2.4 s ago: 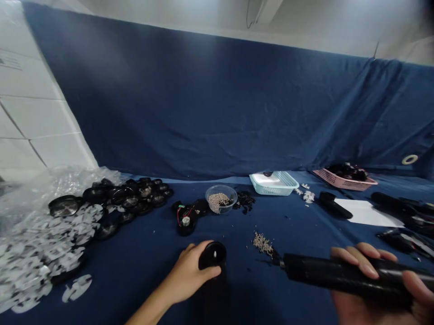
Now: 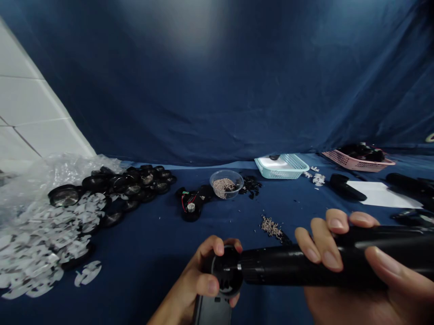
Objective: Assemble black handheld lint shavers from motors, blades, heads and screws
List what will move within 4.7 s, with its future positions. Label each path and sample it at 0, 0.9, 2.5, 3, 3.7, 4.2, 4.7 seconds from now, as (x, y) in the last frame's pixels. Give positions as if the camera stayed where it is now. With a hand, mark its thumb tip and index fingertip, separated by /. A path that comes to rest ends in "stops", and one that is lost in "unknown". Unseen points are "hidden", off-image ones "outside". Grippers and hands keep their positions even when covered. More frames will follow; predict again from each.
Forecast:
black electric screwdriver: (353, 259) (350, 272) (368, 308) (414, 276) outside outside (430, 255)
black lint shaver body: (218, 291) (217, 291) (220, 295) (217, 297) (219, 262) (224, 262) (224, 262)
left hand: (214, 289)/(218, 256) (224, 292)/(223, 257) (232, 303)/(227, 264) (208, 305)/(218, 244) (223, 254)/(230, 235) (298, 244)/(292, 238) (292, 243)/(286, 238)
right hand: (371, 253)/(363, 229) (373, 272)/(369, 240) unknown

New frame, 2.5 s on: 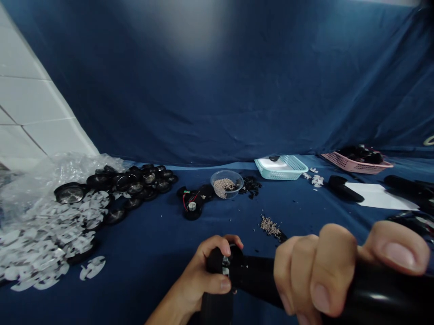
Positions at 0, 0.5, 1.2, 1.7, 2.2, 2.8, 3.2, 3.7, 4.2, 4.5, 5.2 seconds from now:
black electric screwdriver: (349, 289) (398, 268) (426, 256) (425, 254) (420, 253) (410, 250) (432, 251) outside outside (433, 264) (404, 253)
black lint shaver body: (220, 289) (217, 290) (219, 259) (224, 259) (224, 259) (224, 259) hidden hidden hidden (215, 270) (226, 268)
left hand: (231, 294)/(227, 259) (209, 295)/(219, 240) (223, 250)/(230, 233) (295, 243)/(290, 237) (289, 242)/(284, 237) (291, 226)/(285, 224) (306, 230)/(296, 214) (310, 248)/(292, 223) (294, 267)/(266, 210) (233, 261)/(227, 224) (226, 234)/(229, 228)

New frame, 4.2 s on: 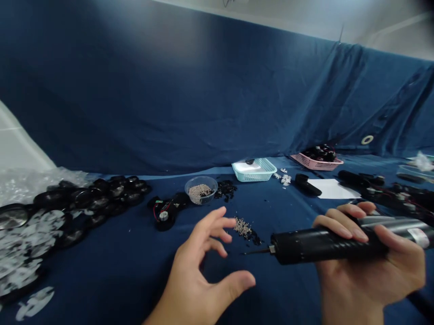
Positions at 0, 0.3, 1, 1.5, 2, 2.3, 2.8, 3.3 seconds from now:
black electric screwdriver: (349, 241) (340, 242) (324, 237) (303, 234) (278, 242) (275, 242) (255, 256) (245, 266)
black lint shaver body: hidden (182, 282) (194, 278) (183, 282) (179, 294) (180, 295) (181, 298) (182, 304)
left hand: (239, 264)/(219, 214) (197, 269)/(197, 232) (190, 243)/(198, 236) (179, 266)/(183, 243) (173, 291)/(177, 259) (173, 293)/(178, 260) (178, 301)/(180, 266) (179, 306)/(182, 269)
right hand: (384, 241)/(373, 211) (369, 242)/(364, 213) (343, 233)/(341, 211) (318, 226)/(316, 206) (288, 239)/(295, 204) (278, 240)/(290, 206) (260, 267)/(284, 214) (251, 293)/(274, 230)

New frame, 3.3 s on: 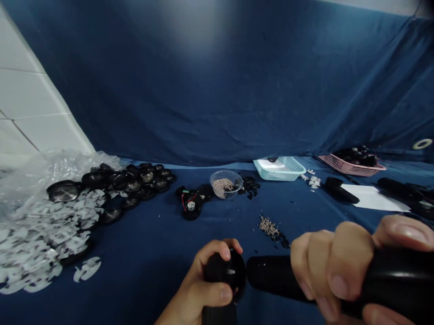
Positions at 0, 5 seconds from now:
black electric screwdriver: (359, 282) (299, 229)
black lint shaver body: (222, 293) (178, 287)
left hand: (229, 298)/(224, 260) (169, 305)/(179, 293)

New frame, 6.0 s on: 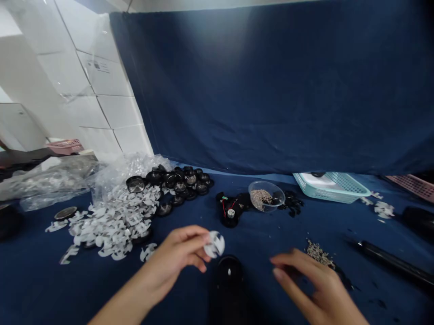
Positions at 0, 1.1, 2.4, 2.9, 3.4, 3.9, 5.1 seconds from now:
black lint shaver body: (229, 289) (230, 296) (230, 296) (231, 295) (231, 298) (231, 298) hidden
white plastic blade rotor: (214, 244) (229, 264) (231, 265) (232, 265) (231, 267) (232, 268) hidden
left hand: (211, 234)/(213, 241) (237, 294)/(227, 245) (236, 294)/(226, 247) stops
right hand: (280, 277)/(273, 271) (237, 269)/(223, 262) (236, 265)/(225, 262) (238, 265)/(238, 273) (236, 260)/(236, 268) (238, 267)/(235, 276) (167, 215)/(165, 201)

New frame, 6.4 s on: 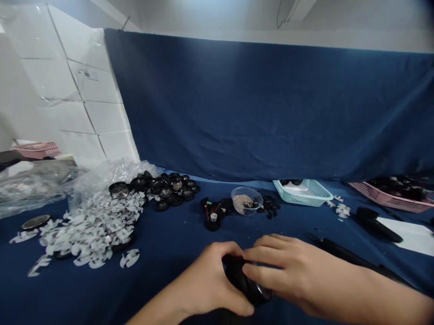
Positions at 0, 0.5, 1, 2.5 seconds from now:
black lint shaver body: (239, 289) (246, 271) (257, 252) (253, 229)
black shaver cap with metal mesh: (258, 284) (265, 265) (277, 247) (266, 217)
left hand: (253, 322)/(248, 271) (262, 294)/(256, 250) (272, 279)/(270, 240) (253, 235)/(257, 210)
right hand: (273, 285)/(245, 283) (280, 297)/(256, 249) (293, 267)/(269, 237) (272, 208)/(265, 190)

